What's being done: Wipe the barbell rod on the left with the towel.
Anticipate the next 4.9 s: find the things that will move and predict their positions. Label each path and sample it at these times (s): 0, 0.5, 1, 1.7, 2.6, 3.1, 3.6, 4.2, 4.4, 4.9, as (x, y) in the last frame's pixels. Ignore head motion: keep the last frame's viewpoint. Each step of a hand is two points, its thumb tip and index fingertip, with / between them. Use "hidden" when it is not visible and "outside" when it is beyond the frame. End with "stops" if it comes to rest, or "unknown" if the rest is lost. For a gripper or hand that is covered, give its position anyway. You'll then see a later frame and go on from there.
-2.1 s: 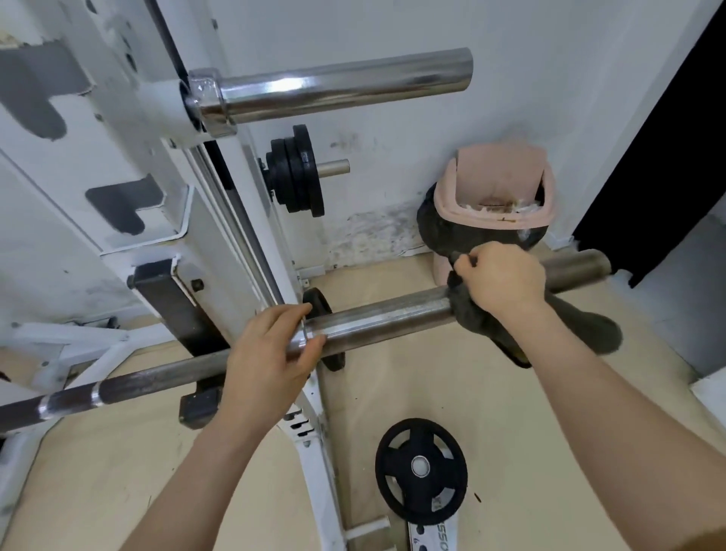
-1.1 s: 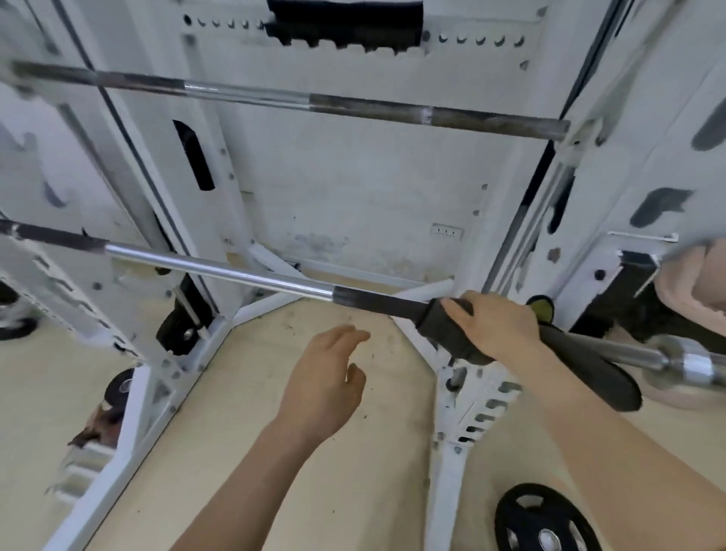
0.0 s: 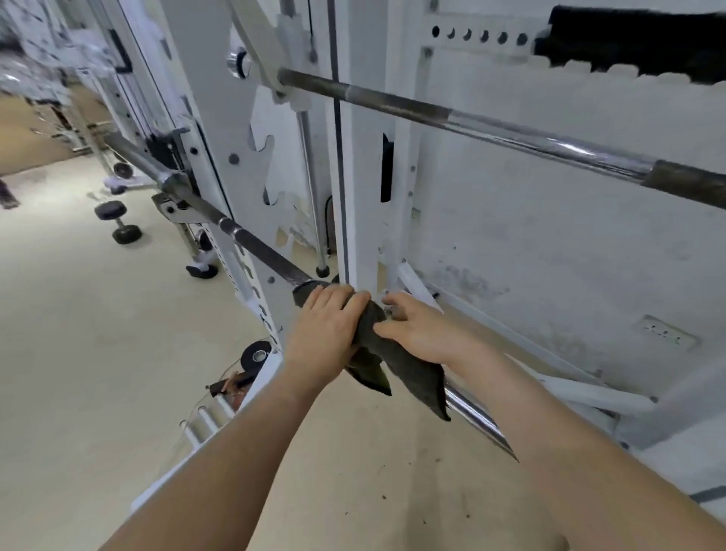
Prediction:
dark grey towel: (383, 344) (275, 265) (223, 223) (107, 145) (109, 102) (142, 203) (163, 188) (132, 169) (118, 165) (114, 160)
left hand: (361, 336)/(364, 303) (265, 255)/(272, 237) (218, 224)/(226, 205) (85, 113)/(102, 105) (102, 133)/(112, 135) (144, 182)/(152, 153) (161, 188)/(173, 167) (139, 166)/(147, 149) (131, 158)/(136, 142) (117, 136)/(133, 143)
right hand: (372, 324)/(375, 302) (267, 264)/(273, 264) (205, 218)/(224, 220) (102, 103)/(92, 107) (129, 52)/(103, 33) (147, 192)/(177, 169) (168, 194)/(182, 164) (122, 163)/(149, 149) (120, 151)/(136, 138) (120, 159)/(135, 151)

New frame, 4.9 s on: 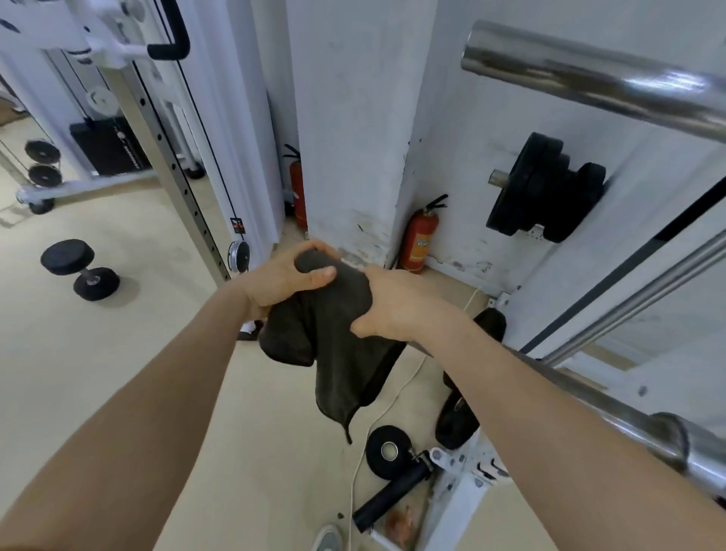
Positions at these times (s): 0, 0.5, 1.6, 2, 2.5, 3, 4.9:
dark grey towel: (331, 329) (357, 332) outside (657, 490) (624, 480) (536, 409) (633, 464)
left hand: (347, 279)/(341, 270) (399, 260)/(369, 290) outside (672, 387)/(626, 411) (720, 401)/(654, 420) (576, 426)/(571, 350) (628, 455)/(662, 456)
right hand: (352, 326)/(363, 293) (383, 308)/(411, 299) outside outside outside outside (653, 427)/(647, 433)

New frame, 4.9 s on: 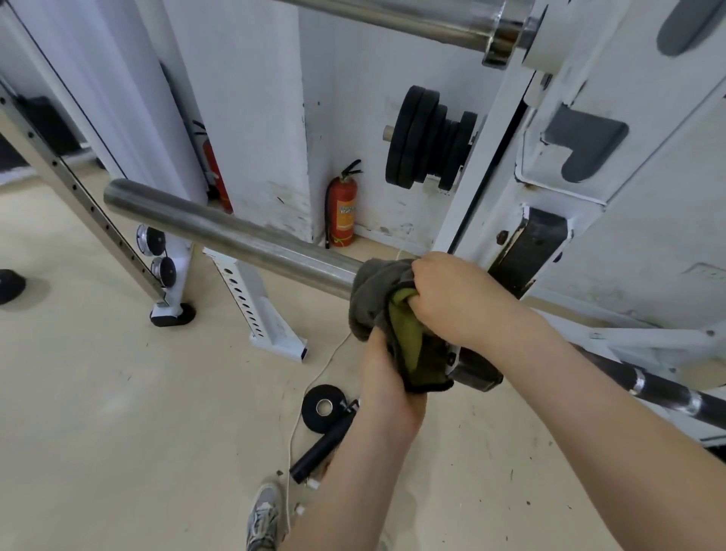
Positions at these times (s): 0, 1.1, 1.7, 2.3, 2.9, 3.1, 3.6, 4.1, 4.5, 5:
dark grey towel: (399, 318) (364, 346) (368, 302) (169, 225) (71, 173) (162, 179) (327, 259) (328, 272) (391, 259) (379, 348)
left hand: (396, 312)/(424, 309) (367, 336)/(399, 256) (352, 283)/(365, 260) (139, 224)/(155, 188) (43, 85)/(78, 97) (139, 172)/(143, 197) (136, 168)/(153, 186) (227, 183)/(210, 204) (334, 262)/(318, 268) (349, 261)/(324, 290)
right hand: (407, 283)/(411, 293) (420, 347)/(445, 294) (413, 321)/(431, 287) (220, 250)/(224, 199) (92, 77)/(134, 58) (135, 143)/(172, 144) (290, 202)/(317, 244) (287, 283)/(320, 239) (406, 212)/(455, 178) (378, 386)/(391, 335)

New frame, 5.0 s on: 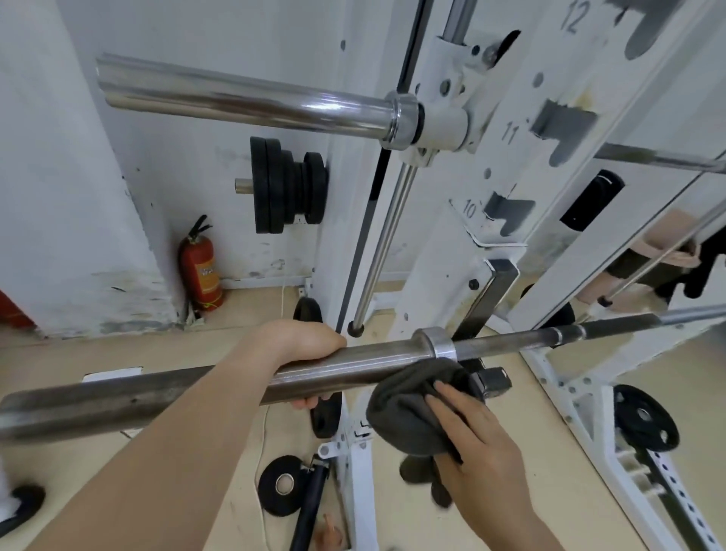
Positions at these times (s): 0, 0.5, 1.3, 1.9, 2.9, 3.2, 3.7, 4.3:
dark grey towel: (420, 411) (418, 377) (427, 386) (411, 392) (707, 394) outside outside (572, 342)
left hand: (345, 348)/(332, 386) (336, 362)/(330, 354) (334, 344)/(315, 371) (307, 354)/(297, 367) (682, 327)/(703, 347) outside outside (582, 359)/(568, 308)
right hand: (434, 442)/(430, 396) (378, 309)/(391, 316) (401, 350)/(406, 345) (385, 362)/(373, 342) outside/(704, 317) outside outside (618, 336)/(595, 312)

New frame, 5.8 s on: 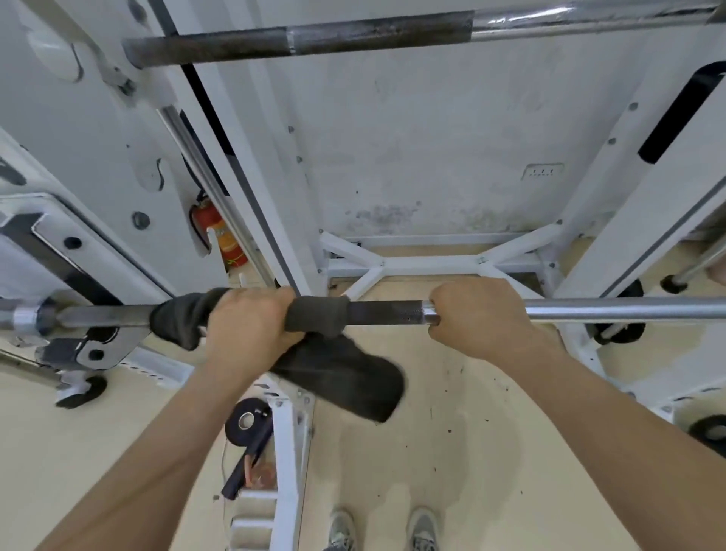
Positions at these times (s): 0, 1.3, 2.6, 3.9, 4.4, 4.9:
dark grey towel: (297, 343) (214, 366) (176, 350) (354, 360) (344, 366) (397, 342)
left hand: (305, 324)/(292, 315) (87, 298)/(104, 282) (70, 289)/(82, 282) (264, 273)/(239, 313) (261, 275)/(244, 321) (287, 283)/(276, 325)
right hand: (436, 314)/(449, 321) (203, 326)/(220, 314) (108, 312)/(146, 309) (369, 304)/(368, 295) (317, 309)/(297, 291) (304, 319)/(312, 301)

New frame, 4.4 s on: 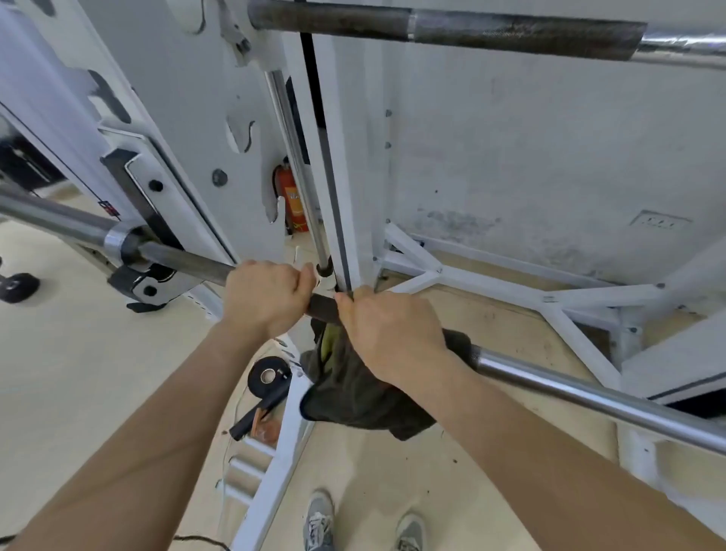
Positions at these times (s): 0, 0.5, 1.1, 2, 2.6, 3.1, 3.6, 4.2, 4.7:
dark grey towel: (363, 381) (425, 375) (444, 385) outside outside outside outside outside outside
left hand: (310, 260)/(281, 300) (332, 276)/(309, 315) (345, 288)/(327, 307) outside outside outside outside outside outside
right hand: (354, 313)/(340, 287) (338, 319)/(351, 302) (477, 365)/(451, 334) outside outside outside outside outside outside

